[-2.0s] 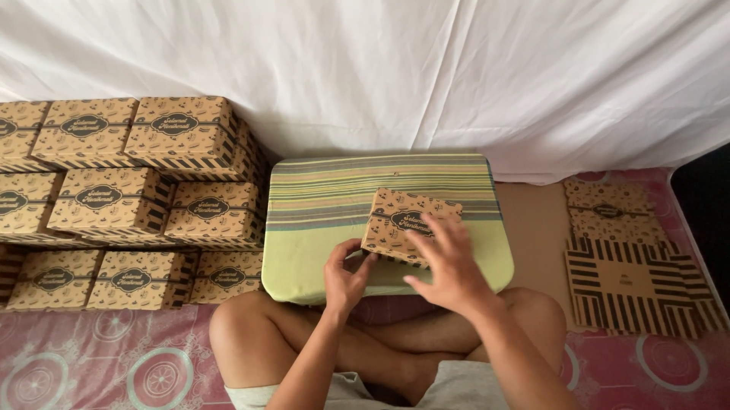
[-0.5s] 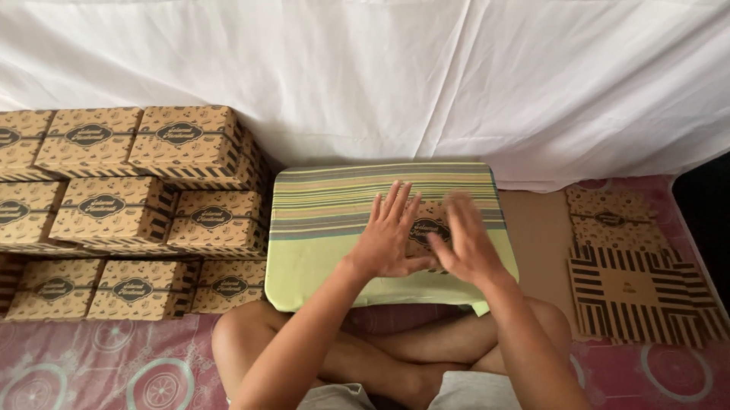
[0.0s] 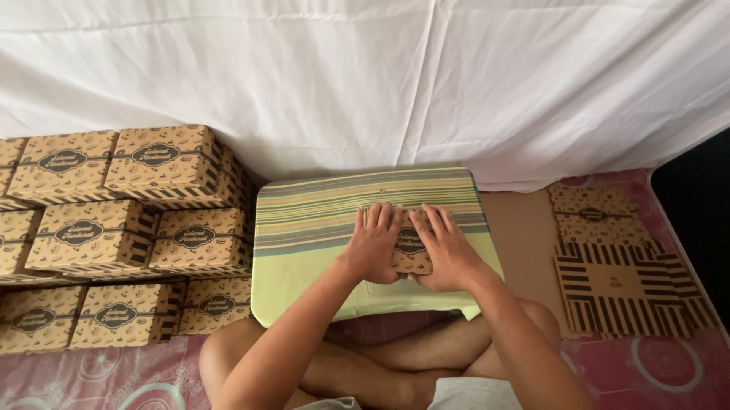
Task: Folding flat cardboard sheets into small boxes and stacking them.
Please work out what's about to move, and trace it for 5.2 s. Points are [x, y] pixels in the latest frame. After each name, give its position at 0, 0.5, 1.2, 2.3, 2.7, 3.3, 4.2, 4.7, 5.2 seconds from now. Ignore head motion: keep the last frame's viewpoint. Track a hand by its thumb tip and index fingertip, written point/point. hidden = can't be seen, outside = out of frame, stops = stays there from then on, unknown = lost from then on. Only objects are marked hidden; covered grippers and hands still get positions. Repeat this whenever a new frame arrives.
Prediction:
left hand: [393, 277]/[398, 207] [414, 281]/[401, 204] [385, 221]/[371, 203] [385, 216]/[377, 199] [374, 256]/[356, 251] [433, 255]/[396, 214] stops
right hand: [413, 277]/[412, 212] [406, 278]/[423, 201] [434, 217]/[438, 209] [375, 209]/[373, 209] [441, 225]/[450, 215] [428, 208]/[432, 208] [438, 231]/[439, 226] [442, 262]/[456, 243] [442, 272]/[455, 255]

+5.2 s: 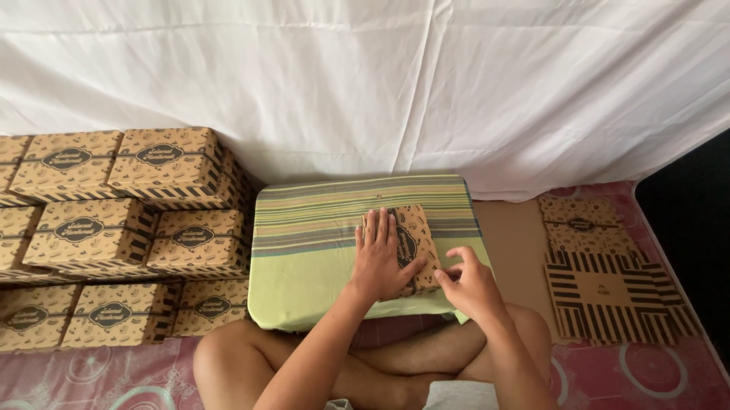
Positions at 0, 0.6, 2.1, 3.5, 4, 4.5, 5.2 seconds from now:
folded printed cardboard box: [403, 249] [403, 250] [378, 275] [155, 244] [157, 237] [179, 225] [179, 225]
left hand: [425, 259]/[390, 218] [425, 264]/[391, 217] [358, 275]/[336, 248] [240, 248]/[158, 252] [229, 255]/[184, 240] [232, 273]/[234, 271] [264, 279]/[258, 276]
right hand: [438, 276]/[450, 259] [424, 220]/[428, 220] [409, 273]/[418, 242] unknown

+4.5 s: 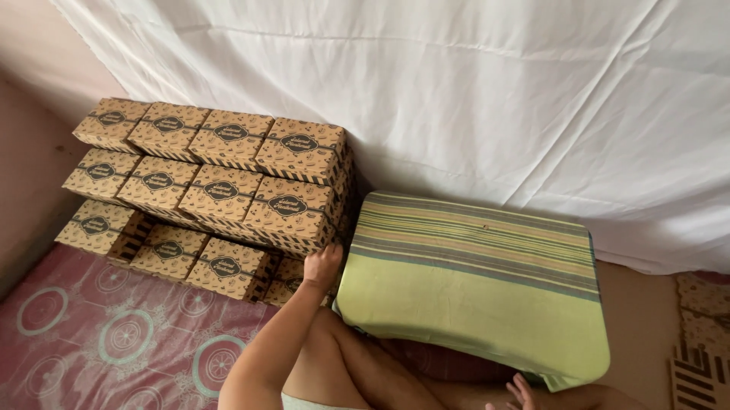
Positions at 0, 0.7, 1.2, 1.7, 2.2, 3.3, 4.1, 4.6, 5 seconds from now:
flat die-cut cardboard sheet: [707, 359] [707, 359] [707, 359] [707, 359] outside outside outside [583, 299] [499, 292]
left hand: [331, 253]/[333, 252] [356, 267]/[352, 263] [386, 309]/[361, 303] [375, 308]/[354, 287] [354, 318]/[337, 299] [353, 321]/[338, 302] [374, 324]/[365, 323] [478, 379]/[482, 356] [409, 325]/[395, 293]
right hand: [489, 406]/[517, 376] [526, 401]/[552, 382] outside outside outside outside outside [712, 379]/[703, 366] [533, 391]/[558, 368]

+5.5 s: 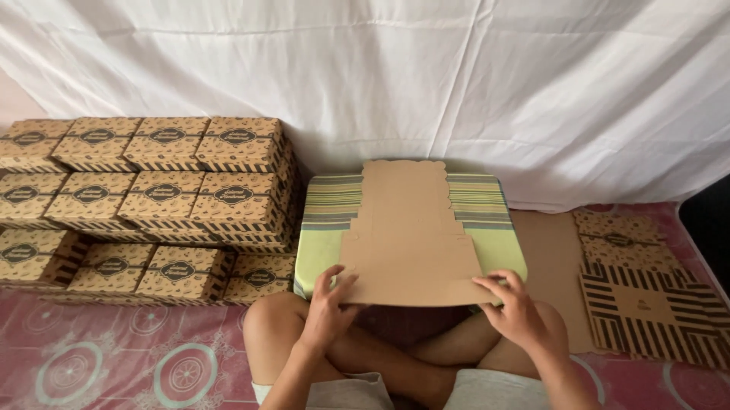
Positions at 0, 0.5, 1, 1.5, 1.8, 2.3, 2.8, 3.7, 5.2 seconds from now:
flat die-cut cardboard sheet: [408, 237] [407, 229] [408, 220] stops
left hand: [361, 307]/[356, 277] [361, 290]/[368, 270] [415, 282]/[402, 280] [415, 248]/[401, 228] [426, 256]/[428, 240] [459, 278]/[445, 241] [379, 267]/[359, 239] [399, 274]/[382, 244] [354, 263]/[351, 243]
right hand: [482, 304]/[475, 279] [450, 326]/[457, 270] [468, 278]/[467, 267] [449, 237]/[466, 217] [457, 237]/[472, 218] [459, 236]/[469, 219] [442, 238]/[470, 219] [457, 235]/[470, 220] [349, 285]/[364, 249]

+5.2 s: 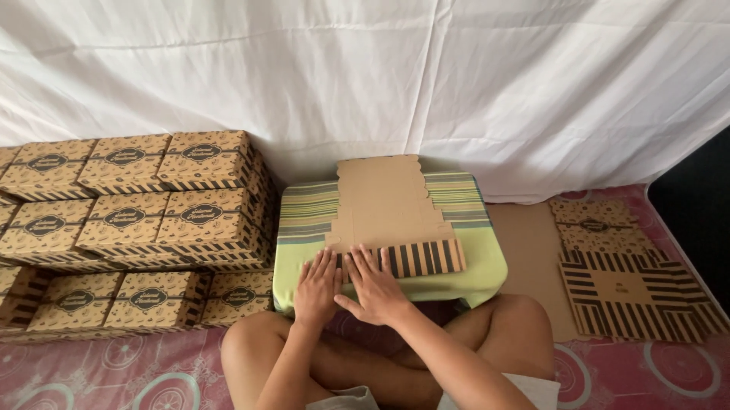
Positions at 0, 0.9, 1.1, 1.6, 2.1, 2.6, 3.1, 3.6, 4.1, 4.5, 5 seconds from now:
left hand: [338, 272]/[334, 253] [338, 270]/[333, 250] [337, 270]/[332, 251] [435, 282]/[430, 256] [406, 285]/[393, 252] [432, 271]/[414, 237] [361, 280]/[344, 252] [335, 271]/[330, 251] [352, 265]/[342, 246] [442, 291]/[437, 258] [353, 308]/[337, 264]
right hand: [333, 297]/[347, 258] [326, 310]/[342, 261] [355, 295]/[376, 252] [428, 297]/[453, 247] [437, 296]/[450, 247] [435, 296]/[449, 249] [438, 299]/[448, 249] [329, 315]/[343, 258] [431, 299]/[451, 246] [443, 299]/[452, 247] [436, 305]/[448, 255]

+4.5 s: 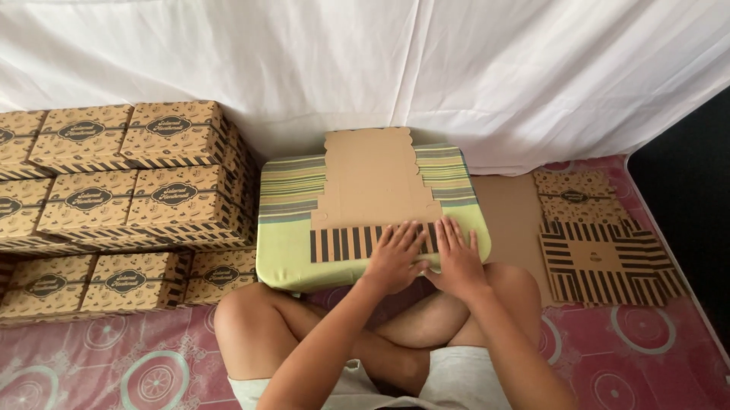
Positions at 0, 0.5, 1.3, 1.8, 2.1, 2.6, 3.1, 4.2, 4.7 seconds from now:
left hand: [429, 265]/[424, 232] [340, 283]/[324, 240] [316, 235]/[317, 231] [323, 188]/[303, 198] [325, 196]/[303, 196] [386, 224]/[373, 195] [415, 221]/[406, 199] [411, 231]/[400, 203] [336, 231]/[323, 207]
right hand: [429, 272]/[439, 221] [422, 277]/[434, 229] [437, 234]/[442, 235] [419, 194]/[442, 168] [396, 211]/[404, 186] [396, 220]/[398, 194] [400, 228]/[397, 203] [399, 232]/[399, 204] [394, 232]/[400, 204]

